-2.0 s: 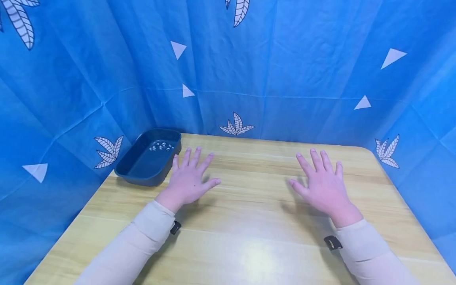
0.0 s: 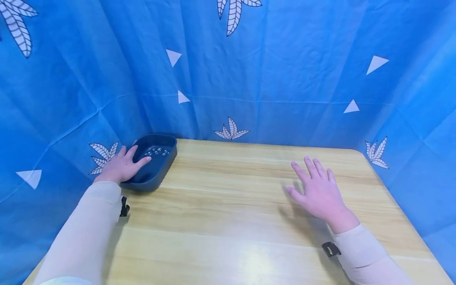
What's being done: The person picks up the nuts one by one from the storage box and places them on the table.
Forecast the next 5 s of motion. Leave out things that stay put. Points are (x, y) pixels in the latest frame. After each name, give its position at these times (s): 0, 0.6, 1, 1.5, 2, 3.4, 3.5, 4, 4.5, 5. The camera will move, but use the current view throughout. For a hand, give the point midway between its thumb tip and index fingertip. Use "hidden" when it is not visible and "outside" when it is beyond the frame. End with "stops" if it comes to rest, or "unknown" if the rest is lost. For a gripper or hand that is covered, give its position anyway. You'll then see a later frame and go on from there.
dark blue storage box: (148, 162) (149, 162) (150, 162) (154, 164) (158, 166) (185, 176) (188, 178) (198, 183) (214, 189) (228, 199)
left hand: (138, 152) (128, 150) (129, 151) (131, 153) (135, 154) (161, 167) (163, 167) (174, 171) (190, 176) (205, 185)

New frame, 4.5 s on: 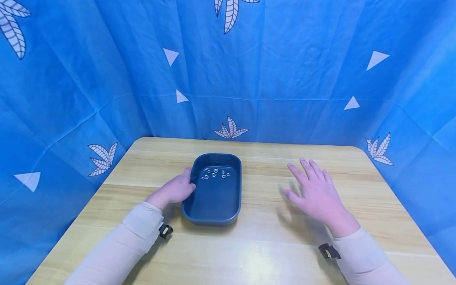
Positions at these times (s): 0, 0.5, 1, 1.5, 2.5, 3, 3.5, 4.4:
dark blue storage box: (213, 189) (227, 199) (240, 208) (245, 210) (247, 214) stops
left hand: (190, 176) (204, 185) (215, 194) (218, 181) (225, 178) stops

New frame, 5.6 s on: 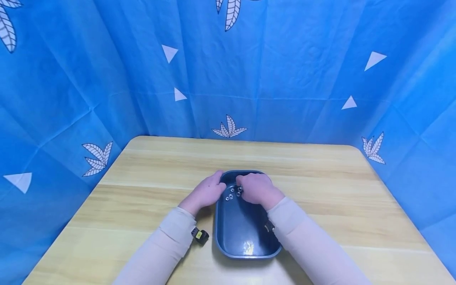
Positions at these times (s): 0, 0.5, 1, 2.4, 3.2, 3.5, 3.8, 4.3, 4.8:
silver hex nut: (239, 189) (239, 190) (240, 190) (243, 185) (260, 172) (268, 172) (276, 173) (279, 177) (280, 177)
right hand: (238, 190) (239, 190) (239, 192) (238, 188) (259, 175) (266, 175) (274, 175) (277, 179) (280, 180)

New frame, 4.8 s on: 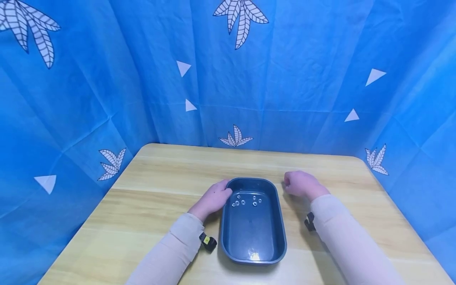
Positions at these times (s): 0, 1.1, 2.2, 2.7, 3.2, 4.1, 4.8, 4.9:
right hand: (285, 187) (287, 185) (279, 183) (276, 182) (265, 184) (251, 188) (246, 191) (246, 192)

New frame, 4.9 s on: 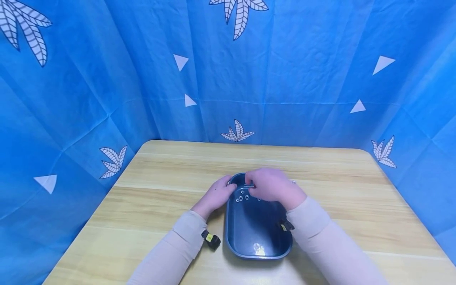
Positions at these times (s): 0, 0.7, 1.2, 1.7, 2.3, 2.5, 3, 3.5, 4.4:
silver hex nut: (247, 198) (247, 198) (247, 198) (247, 198) (251, 204) (252, 206) (252, 203) (250, 194) (255, 192)
right hand: (247, 189) (245, 194) (244, 197) (246, 198) (248, 205) (251, 207) (250, 203) (249, 195) (254, 194)

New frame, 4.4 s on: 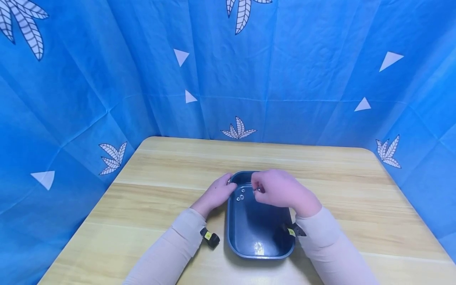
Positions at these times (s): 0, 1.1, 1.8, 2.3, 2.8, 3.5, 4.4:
silver hex nut: (255, 192) (277, 181) (293, 177) (299, 178) (303, 180) stops
right hand: (254, 193) (277, 182) (293, 179) (300, 179) (303, 181) (302, 185) (301, 185)

